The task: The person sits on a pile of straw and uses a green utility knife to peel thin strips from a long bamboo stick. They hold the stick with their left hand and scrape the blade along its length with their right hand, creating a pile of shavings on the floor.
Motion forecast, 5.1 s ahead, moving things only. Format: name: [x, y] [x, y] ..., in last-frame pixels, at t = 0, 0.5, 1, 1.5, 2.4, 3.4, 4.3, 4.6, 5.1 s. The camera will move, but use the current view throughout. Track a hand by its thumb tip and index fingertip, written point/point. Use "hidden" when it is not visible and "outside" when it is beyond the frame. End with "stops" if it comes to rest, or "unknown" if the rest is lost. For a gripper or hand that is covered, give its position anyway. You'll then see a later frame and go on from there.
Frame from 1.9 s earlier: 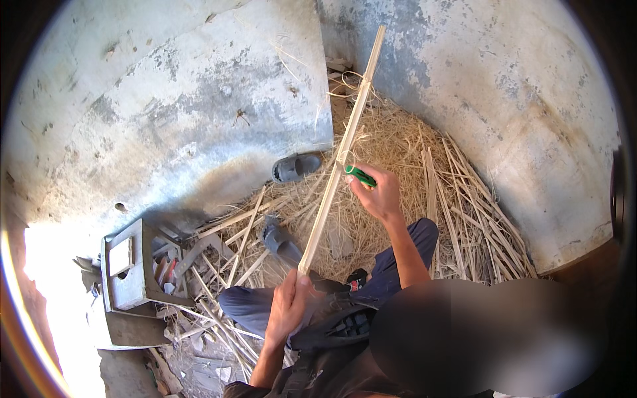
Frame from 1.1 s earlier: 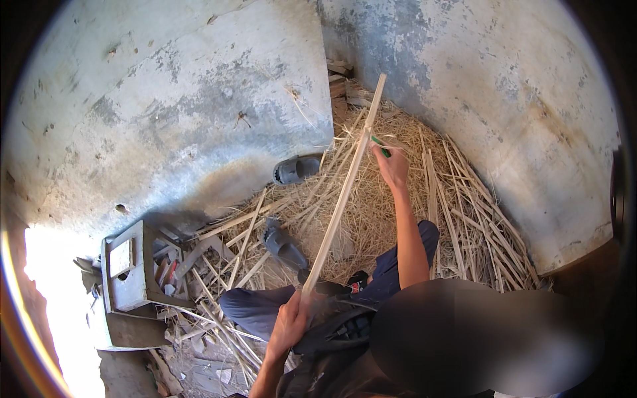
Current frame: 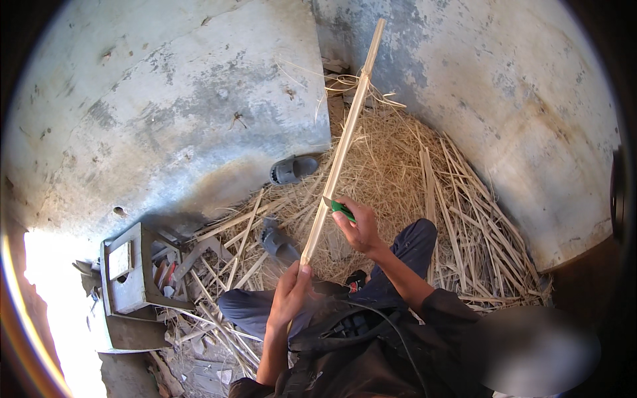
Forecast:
long bamboo stick: [344, 144] [343, 144] [346, 154] [345, 163] [356, 181] [353, 212] [348, 230] [350, 237] [351, 236]
green utility knife: [339, 208] [342, 206] [353, 189] [360, 169] [377, 165] [371, 209] [363, 234] [364, 243] [363, 248]
left hand: [306, 265]/[312, 278] [307, 269]/[313, 285] [308, 280]/[313, 293] [306, 287]/[312, 294] [308, 296]/[316, 295] [328, 281]/[328, 287] [329, 296]/[331, 299] [327, 297]/[332, 304] [328, 298]/[334, 304]
right hand: [333, 213]/[333, 205] [338, 209]/[339, 198] [347, 193]/[348, 184] [354, 170]/[354, 167] [372, 156]/[359, 159] [359, 207]/[348, 207] [349, 241]/[342, 233] [352, 249]/[345, 241] [349, 256]/[345, 248]

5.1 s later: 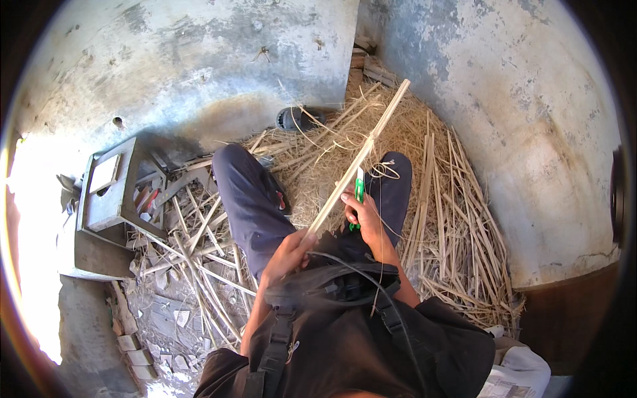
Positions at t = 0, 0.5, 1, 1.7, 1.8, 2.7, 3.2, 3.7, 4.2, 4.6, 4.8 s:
long bamboo stick: [350, 174] [355, 164] [362, 159] [365, 163] [366, 163] [393, 140] [397, 143] [402, 140] [401, 143] [388, 170] [374, 174]
green utility knife: [359, 192] [361, 188] [362, 195] [359, 195] [359, 195] [366, 208] [366, 215] [366, 218] [368, 213] [417, 174] [406, 163]
left hand: [314, 234]/[317, 244] [311, 233]/[314, 244] [308, 240]/[310, 250] [310, 240]/[312, 250] [310, 240]/[312, 249] [321, 230]/[324, 244] [323, 239]/[323, 250] [317, 245]/[318, 264] [315, 241]/[309, 265] [306, 258]/[296, 279] [300, 259]/[294, 279]
right hand: [343, 195]/[340, 189] [343, 193]/[337, 178] [339, 205]/[333, 183] [337, 204]/[330, 189] [338, 204]/[331, 190] [361, 212]/[358, 192] [358, 219]/[360, 200] [359, 222]/[362, 204] [361, 218]/[365, 197] [404, 172]/[408, 156] [397, 167]/[398, 155]

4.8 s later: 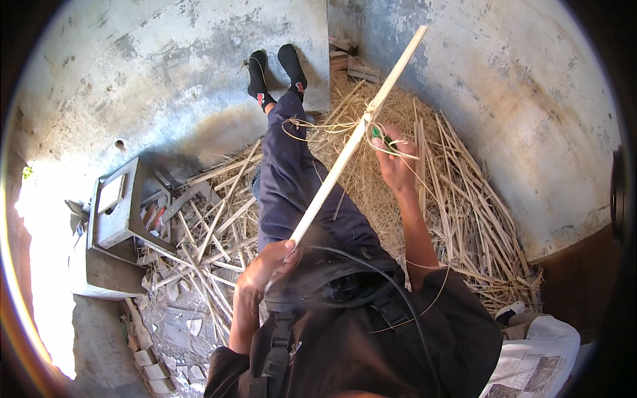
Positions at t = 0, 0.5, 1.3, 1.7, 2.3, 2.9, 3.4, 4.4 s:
long bamboo stick: [350, 149] [361, 136] [358, 107] [354, 106] [346, 108] [356, 114] [334, 104] [359, 109]
green utility knife: [381, 136] [366, 177] [337, 194] [339, 200] [355, 185] [371, 161] [479, 157] [346, 157]
left hand: [291, 238]/[288, 260] [298, 224]/[307, 238] [308, 202]/[315, 213] [305, 197]/[312, 205] [303, 197]/[307, 194] [310, 196]/[315, 193] [292, 194]/[300, 195] [305, 201]/[313, 201]
right hand: [373, 140]/[373, 131] [340, 173]/[337, 169] [329, 201]/[328, 179] [327, 210]/[327, 185] [325, 183]/[324, 168] [339, 167]/[342, 155] [461, 141]/[464, 132] [340, 162]/[346, 149]

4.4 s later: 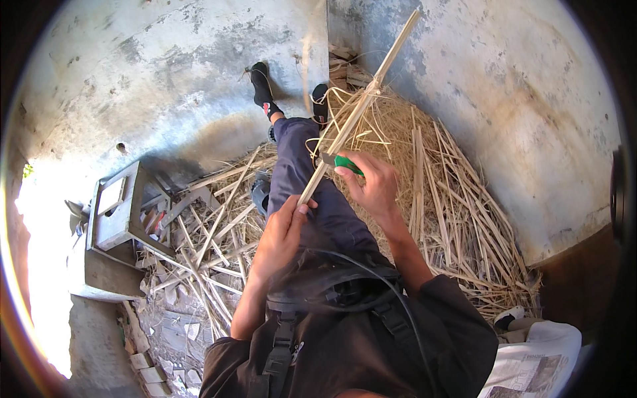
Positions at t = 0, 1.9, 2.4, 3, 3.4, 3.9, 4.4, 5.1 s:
long bamboo stick: [356, 116] [355, 120] [354, 144] [359, 128] [367, 111] [367, 108] [375, 128] [380, 142]
green utility knife: [344, 163] [336, 183] [381, 143] [353, 172] [351, 172] [357, 163] [409, 121] [415, 134]
left hand: [304, 205]/[312, 206] [303, 214]/[308, 207] [300, 231]/[304, 221] [302, 222]/[305, 217] [309, 209]/[311, 199] [309, 209]/[310, 198] [308, 226]/[307, 215] [312, 245]/[314, 235]
right hand: [338, 168]/[344, 155] [326, 189]/[338, 178] [372, 140]/[378, 139] [345, 175]/[349, 168] [340, 179]/[350, 166] [344, 169]/[356, 157] [387, 123]/[391, 113] [402, 133]/[399, 121]

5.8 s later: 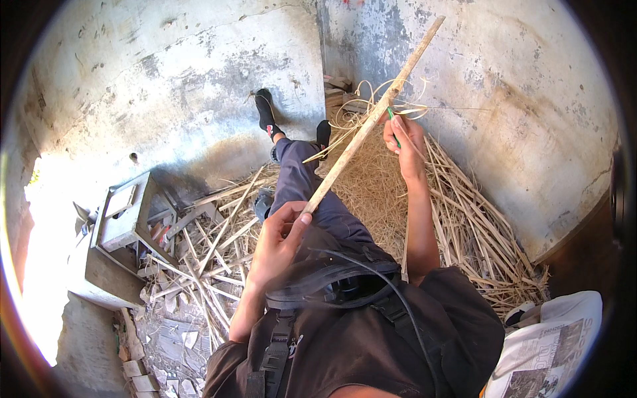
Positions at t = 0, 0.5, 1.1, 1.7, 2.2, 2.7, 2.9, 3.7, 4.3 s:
long bamboo stick: [369, 125] [352, 108] [345, 107] [338, 118] [342, 105] [342, 103] [343, 102] [330, 126] [298, 105]
green utility knife: [394, 124] [352, 153] [355, 137] [361, 114] [341, 152] [346, 144] [350, 135] [353, 112] [348, 134]
left hand: [309, 215]/[314, 210] [298, 205]/[307, 200] [295, 208]/[304, 198] [291, 215]/[298, 205] [299, 206]/[299, 196] [300, 207]/[295, 191] [300, 207]/[295, 191] [315, 218]/[301, 201] [292, 154]/[294, 149]
right hand: [393, 118]/[378, 124] [341, 157]/[346, 145] [341, 140]/[348, 127] [359, 111]/[350, 112] [330, 158]/[334, 143] [333, 151]/[339, 138] [338, 139]/[343, 128] [355, 108]/[353, 126] [357, 135]/[342, 141]

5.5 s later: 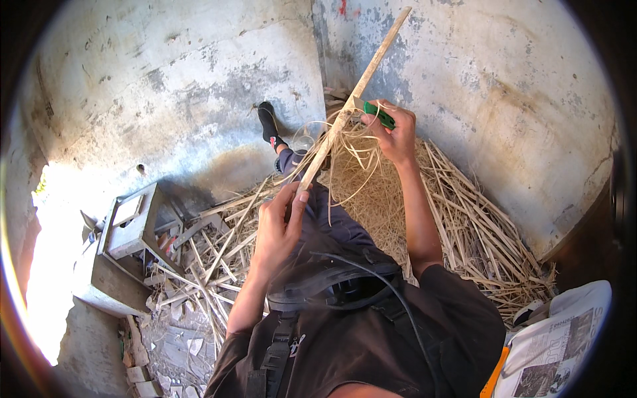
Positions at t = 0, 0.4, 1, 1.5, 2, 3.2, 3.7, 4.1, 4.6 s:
long bamboo stick: [340, 123] [339, 124] [333, 135] [331, 142] [324, 149] [318, 149] [295, 127] [311, 122] [311, 138]
green utility knife: [375, 112] [378, 110] [384, 93] [388, 73] [378, 99] [371, 93] [367, 83] [363, 67] [357, 84]
left hand: [305, 193]/[306, 187] [301, 198]/[292, 185] [297, 203]/[291, 190] [299, 204]/[295, 194] [295, 198]/[295, 197] [284, 186]/[281, 191] [281, 173]/[280, 178] [291, 173]/[288, 177] [296, 177]/[294, 183]
right hand: [360, 115]/[364, 108] [363, 111]/[365, 106] [368, 92]/[369, 90] [380, 71]/[381, 74] [376, 85]/[366, 93] [363, 89]/[355, 99] [355, 79]/[348, 77] [349, 59]/[346, 56] [347, 81]/[341, 82]

